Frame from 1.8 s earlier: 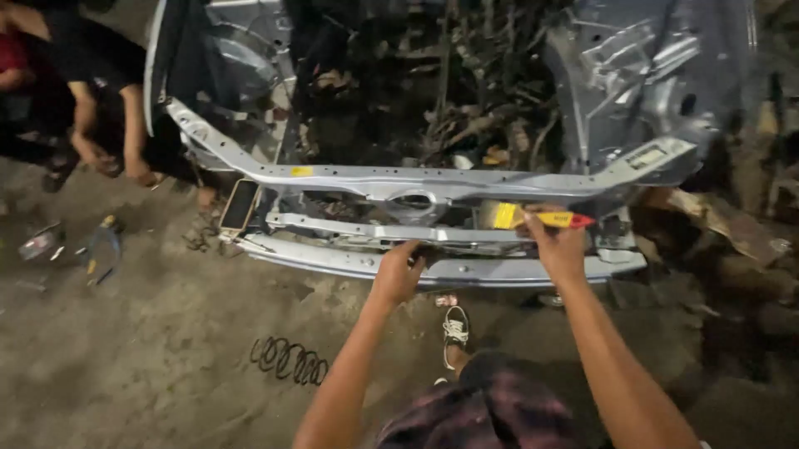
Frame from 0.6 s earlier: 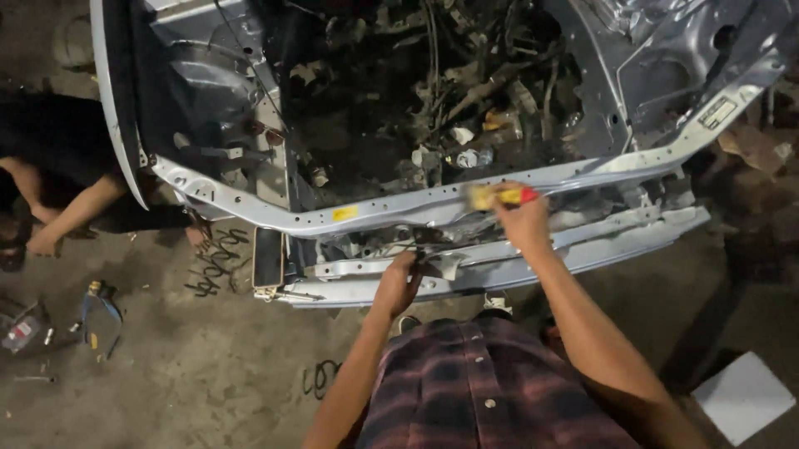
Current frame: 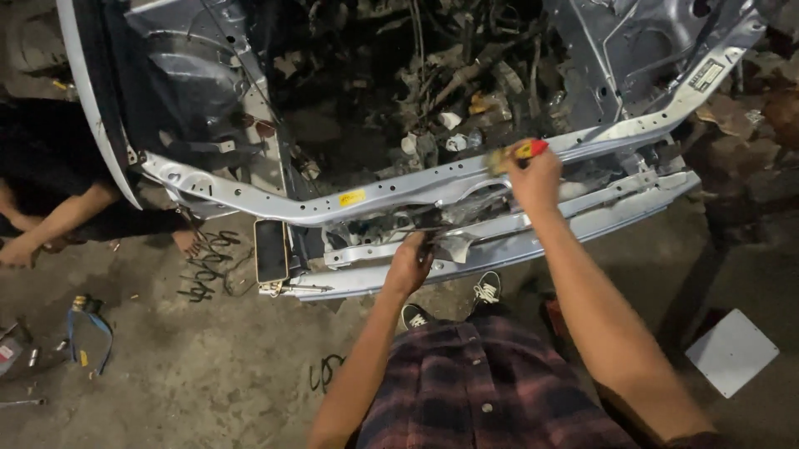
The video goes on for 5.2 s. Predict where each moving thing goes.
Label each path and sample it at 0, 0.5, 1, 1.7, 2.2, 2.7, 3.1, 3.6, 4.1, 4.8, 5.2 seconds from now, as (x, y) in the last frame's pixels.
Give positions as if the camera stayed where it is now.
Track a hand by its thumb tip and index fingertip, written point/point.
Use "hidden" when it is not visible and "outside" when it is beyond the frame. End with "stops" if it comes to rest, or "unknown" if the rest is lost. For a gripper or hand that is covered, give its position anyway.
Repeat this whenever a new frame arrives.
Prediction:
yellow paintbrush with red-tipped handle: (517, 153) (531, 166) (582, 168) (616, 166) (632, 190) (507, 233) (472, 245) (478, 245) (445, 249) (485, 243) (585, 216)
piece of sandpaper: (448, 246) (454, 233) (481, 232) (483, 226) (485, 226) (406, 261) (388, 275) (385, 281) (386, 280) (406, 271) (500, 252)
left hand: (430, 252)/(431, 242) (440, 236)/(436, 228) (464, 230)/(464, 226) (467, 225)/(463, 229) (469, 223)/(468, 226) (399, 259)/(395, 256) (376, 276)/(373, 267) (374, 281)/(369, 272) (374, 282)/(370, 272) (394, 270)/(390, 263) (489, 253)/(484, 244)
right hand: (505, 155)/(520, 152) (523, 173)/(527, 163) (566, 172)/(573, 164) (602, 168)/(609, 163) (621, 187)/(625, 179) (493, 233)/(498, 228) (461, 245)/(468, 239) (466, 243)/(467, 239) (436, 254)/(439, 246) (474, 247)/(478, 239) (575, 216)/(580, 210)

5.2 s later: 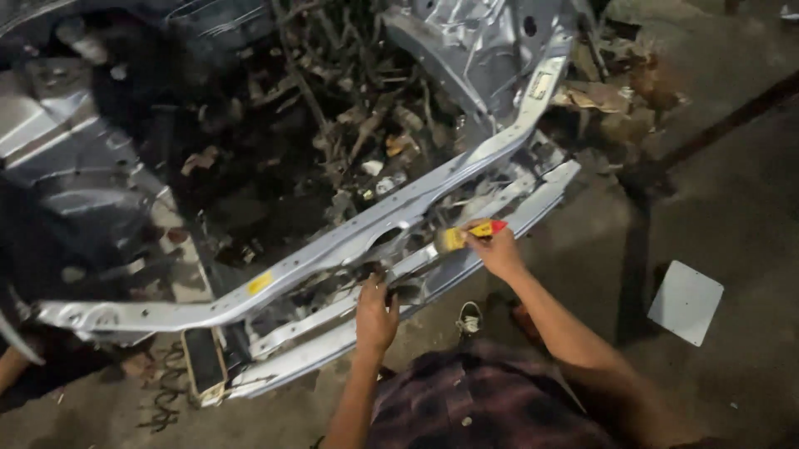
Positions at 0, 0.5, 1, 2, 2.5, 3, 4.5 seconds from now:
yellow paintbrush with red-tipped handle: (472, 233) (560, 170) (538, 152) (503, 139) (536, 128) (565, 144) (489, 175)
piece of sandpaper: (404, 291) (472, 237) stops
left hand: (394, 295)/(389, 288) (457, 239)/(453, 225) (458, 240)/(452, 226) (456, 243)/(453, 230) (457, 243)/(453, 228) (458, 241)/(451, 224) (458, 248)/(459, 240)
right hand: (463, 236)/(466, 229) (548, 172)/(552, 170) (527, 154)/(529, 149) (496, 149)/(502, 145) (530, 134)/(529, 127) (554, 145)/(559, 140) (474, 184)/(476, 176)

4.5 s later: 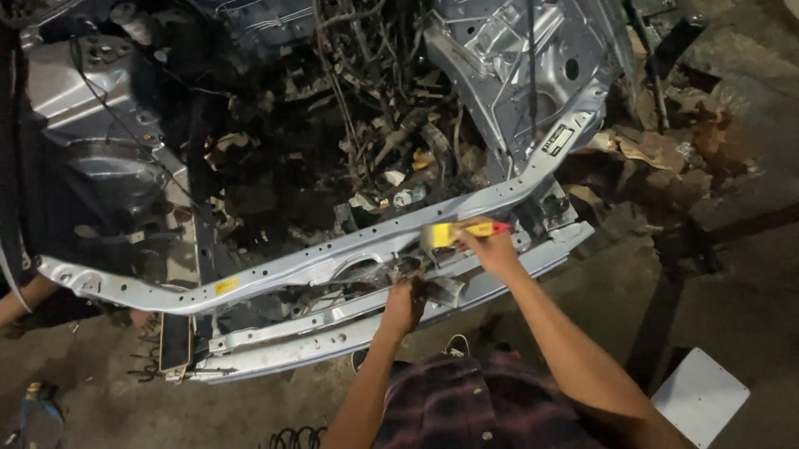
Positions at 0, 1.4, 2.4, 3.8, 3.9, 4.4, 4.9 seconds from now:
yellow paintbrush with red-tipped handle: (467, 232) (353, 241) (284, 240) (226, 281) (217, 292) (187, 307) (157, 314)
piece of sandpaper: (443, 291) (348, 283) (310, 293) (286, 264) (314, 248) (263, 271) (215, 279)
left hand: (427, 296)/(430, 288) (328, 281)/(332, 271) (301, 277)/(297, 266) (244, 291)/(233, 277) (235, 301)/(222, 284) (204, 313)/(192, 299) (170, 322)/(156, 299)
right hand: (448, 238)/(453, 230) (345, 249)/(345, 238) (304, 303)/(316, 295) (300, 279)/(278, 265) (319, 280)/(309, 246) (281, 279)/(258, 264) (215, 291)/(205, 277)

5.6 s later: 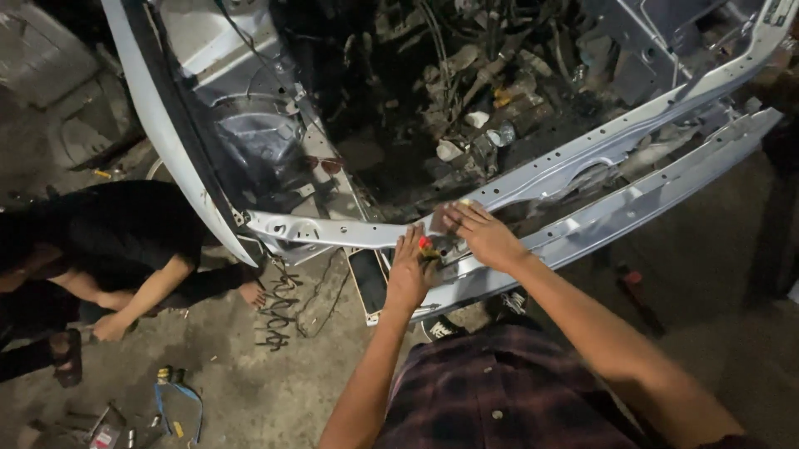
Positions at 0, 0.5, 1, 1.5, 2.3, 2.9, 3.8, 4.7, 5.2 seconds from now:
yellow paintbrush with red-tipped handle: (428, 248) (425, 249) (427, 251) (426, 250) (427, 250) (425, 252) (466, 233) (521, 209) (525, 210)
piece of sandpaper: (448, 217) (504, 189) (457, 216) (478, 194) (450, 216) (467, 209) (543, 169) (621, 126) (575, 151)
left hand: (435, 263)/(426, 233) (435, 265)/(426, 233) (436, 266)/(426, 234) (435, 268)/(426, 235) (434, 269)/(425, 234) (434, 269)/(427, 237) (484, 246)/(472, 235) (538, 217)/(526, 206) (539, 216)/(522, 193)
right hand: (463, 235)/(443, 219) (506, 217)/(506, 188) (474, 236)/(460, 219) (474, 210)/(471, 186) (466, 239)/(448, 223) (477, 234)/(461, 214) (544, 191)/(530, 163) (623, 150)/(624, 112) (601, 177)/(581, 145)

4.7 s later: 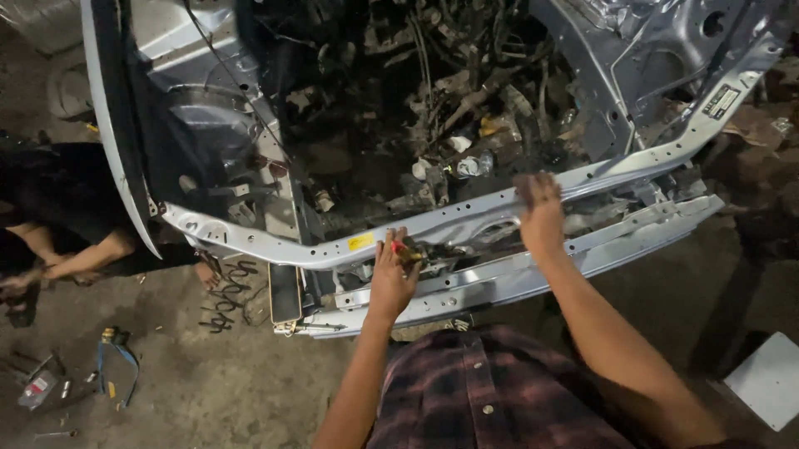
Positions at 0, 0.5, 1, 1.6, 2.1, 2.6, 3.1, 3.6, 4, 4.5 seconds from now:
yellow paintbrush with red-tipped handle: (407, 252) (411, 254) (410, 253) (391, 261) (343, 283) (325, 294) (331, 298) (340, 306) (345, 306) (367, 302)
piece of sandpaper: (529, 188) (480, 204) (509, 196) (489, 216) (447, 235) (448, 241) (436, 261) (447, 276) (417, 285) (483, 274)
left hand: (422, 264)/(413, 250) (424, 263)/(411, 236) (423, 264)/(416, 247) (407, 272)/(400, 246) (357, 297)/(356, 282) (333, 313)/(336, 299) (338, 316)/(337, 305) (344, 326)/(347, 310) (348, 329)/(349, 312) (372, 321)/(372, 309)
right hand: (529, 211)/(531, 175) (503, 234)/(483, 200) (508, 226)/(510, 188) (484, 240)/(490, 212) (440, 262)/(439, 231) (441, 267)/(447, 235) (425, 293)/(427, 263) (434, 305)/(445, 271) (398, 304)/(403, 278) (468, 293)/(478, 263)

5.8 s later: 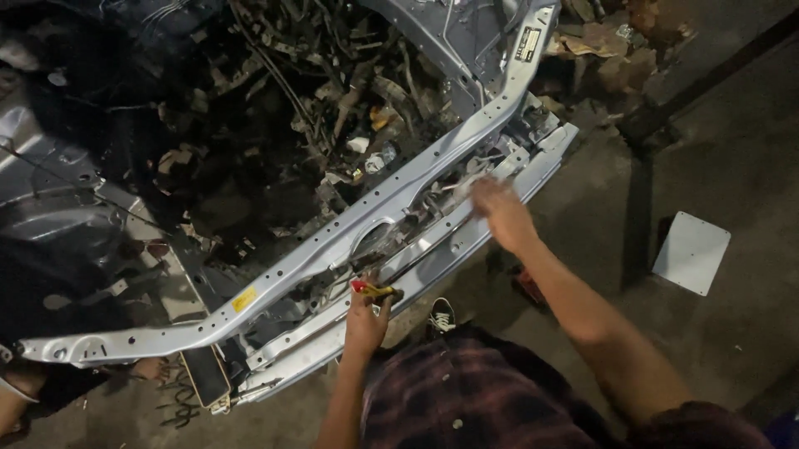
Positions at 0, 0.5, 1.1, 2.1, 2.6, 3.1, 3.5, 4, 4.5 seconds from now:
yellow paintbrush with red-tipped handle: (373, 291) (373, 291) (375, 286) (305, 328) (180, 400) (112, 426) (106, 391) (131, 369) (131, 372)
piece of sandpaper: (481, 191) (467, 199) (461, 207) (361, 214) (287, 257) (208, 313) (152, 350) (162, 344) (177, 327)
left hand: (392, 300)/(373, 277) (394, 299)/(378, 288) (390, 295)/(368, 278) (325, 327)/(320, 322) (200, 395)/(199, 386) (131, 424)/(127, 412) (128, 396)/(104, 377) (156, 384)/(128, 359) (148, 391)/(127, 362)
right hand: (487, 211)/(472, 192) (477, 226)/(457, 199) (473, 231)/(446, 207) (373, 226)/(348, 207) (298, 273)/(273, 256) (218, 320)/(199, 305) (170, 367)/(156, 355) (181, 357)/(158, 348) (191, 337)/(176, 327)

